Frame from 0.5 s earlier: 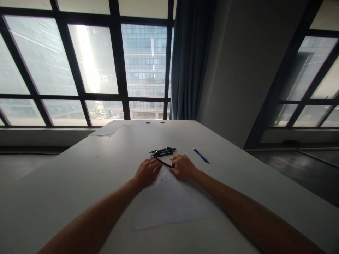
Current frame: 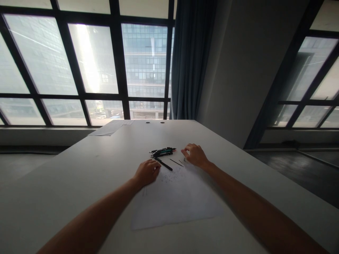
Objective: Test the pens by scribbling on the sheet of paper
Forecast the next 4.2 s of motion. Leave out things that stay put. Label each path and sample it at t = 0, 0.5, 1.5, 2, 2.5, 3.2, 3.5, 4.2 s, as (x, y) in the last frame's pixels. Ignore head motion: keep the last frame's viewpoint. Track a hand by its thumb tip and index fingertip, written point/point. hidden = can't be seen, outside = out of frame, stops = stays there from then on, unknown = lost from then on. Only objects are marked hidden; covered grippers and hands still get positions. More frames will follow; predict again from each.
black pen: (164, 164) (163, 165) (162, 168) (159, 161) (158, 159) (159, 160) stops
thin pen refill: (176, 162) (176, 162) (176, 162) (178, 154) (176, 155) hidden hidden hidden
left hand: (159, 168)/(161, 168) (161, 168)/(164, 163) (162, 170)/(167, 168) (157, 163)/(162, 159) (155, 162)/(160, 157) (156, 163)/(162, 159) stops
right hand: (181, 150)/(183, 153) (170, 168)/(170, 168) (181, 165)/(182, 166) (187, 154)/(183, 156) (188, 155)/(184, 157) (180, 161)/(180, 161) (180, 162)/(180, 164) (175, 158)/(172, 160)

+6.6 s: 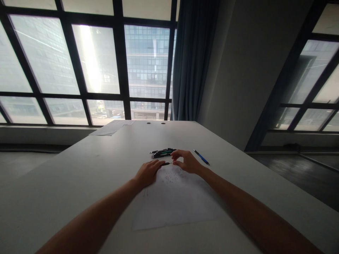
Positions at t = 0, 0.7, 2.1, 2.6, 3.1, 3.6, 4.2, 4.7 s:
black pen: (163, 164) (161, 160) (164, 164) (164, 163) (165, 165) (165, 165) (167, 159) (173, 159)
left hand: (159, 167)/(166, 162) (159, 163)/(161, 160) (160, 166)/(163, 164) (161, 166)/(163, 164) (161, 167)/(164, 165) (162, 167)/(165, 165) (160, 164)/(161, 161) (162, 168)/(160, 168)
right hand: (172, 162)/(170, 157) (184, 161)/(182, 163) (170, 161)/(171, 165) (170, 166)/(170, 163) (171, 166)/(171, 164) (171, 165)/(172, 166) (176, 157)/(176, 160) (175, 162)/(169, 160)

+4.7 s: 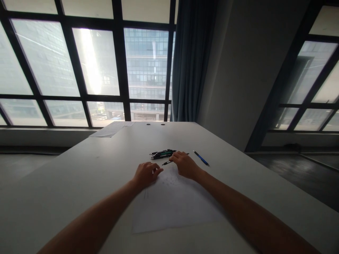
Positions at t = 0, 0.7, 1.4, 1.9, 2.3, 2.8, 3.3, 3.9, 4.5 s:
black pen: (172, 160) (176, 165) (181, 158) (182, 161) (179, 167) (178, 168) (178, 169) (170, 163) (188, 151)
left hand: (162, 169)/(159, 170) (160, 170)/(159, 174) (160, 170)/(159, 173) (162, 175)/(164, 173) (166, 186)/(167, 171) (167, 187)/(167, 171) (166, 187)/(166, 170) (168, 180)/(173, 173) (163, 172)/(167, 170)
right hand: (175, 163)/(169, 161) (164, 180)/(174, 173) (172, 154)/(177, 161) (169, 166)/(172, 167) (167, 174)/(170, 174) (167, 175)/(170, 176) (168, 168)/(168, 168) (172, 162)/(169, 153) (185, 148)/(184, 139)

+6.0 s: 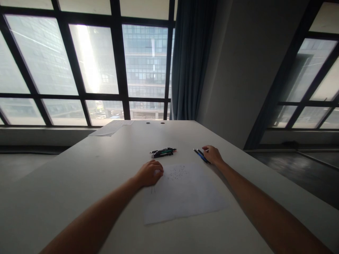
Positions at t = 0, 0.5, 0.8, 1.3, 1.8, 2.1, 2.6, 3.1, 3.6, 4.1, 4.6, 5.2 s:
green and black pen: (164, 152) (164, 152) (161, 152) (164, 153) (157, 159) (161, 163) (164, 163) (166, 160) (168, 165) (168, 161) stops
left hand: (162, 174)/(165, 174) (161, 173)/(162, 172) (160, 173)/(162, 172) (162, 168)/(162, 164) (159, 160)/(161, 160) (162, 165)/(163, 161) (162, 166)/(164, 160) (158, 163)/(159, 161) (167, 172)/(166, 168) (161, 163)/(156, 169) (161, 163)/(158, 165) (161, 163)/(159, 163)
right hand: (203, 152)/(201, 149) (170, 152)/(167, 150) (168, 153)/(165, 152) (172, 157)/(170, 156) (168, 163)/(168, 161) (171, 162)/(171, 160) (172, 161)/(171, 163) (177, 159)/(177, 161) (177, 157)/(174, 157) (178, 156)/(178, 161) (178, 157)/(179, 163) (178, 158)/(178, 164)

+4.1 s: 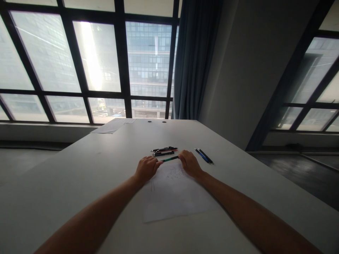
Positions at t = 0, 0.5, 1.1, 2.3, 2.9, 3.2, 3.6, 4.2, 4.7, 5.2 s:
green and black pen: (169, 159) (169, 159) (168, 159) (169, 160) (167, 163) (167, 164) (167, 165) (168, 167) (167, 165) (166, 164)
left hand: (162, 162)/(157, 167) (162, 161)/(159, 164) (162, 161)/(160, 161) (165, 164)/(167, 158) (164, 165)/(164, 163) (164, 166)/(164, 165) (163, 168)/(164, 166) (165, 169)/(166, 168) (164, 167)/(165, 166) (163, 167)/(165, 165)
right hand: (180, 155)/(179, 160) (179, 156)/(180, 162) (179, 157)/(179, 163) (175, 158)/(176, 163) (171, 161)/(172, 169) (170, 163)/(171, 168) (170, 164)/(170, 167) (171, 167)/(172, 168) (171, 163)/(172, 165) (170, 164)/(172, 166)

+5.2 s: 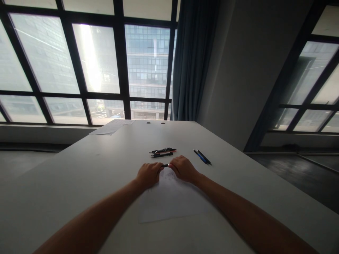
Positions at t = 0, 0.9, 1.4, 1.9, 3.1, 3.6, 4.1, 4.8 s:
left hand: (162, 168)/(163, 167) (161, 168)/(163, 167) (161, 168)/(163, 167) (161, 167)/(161, 166) (164, 168)/(164, 167) (164, 174)/(165, 172) (163, 175)/(160, 175) (165, 169)/(160, 172)
right hand: (168, 165)/(171, 167) (169, 165)/(172, 168) (168, 167)/(168, 163) (169, 163)/(169, 164) (167, 166)/(166, 165) (180, 160)/(178, 162) (181, 160)/(177, 161) (169, 169)/(168, 168)

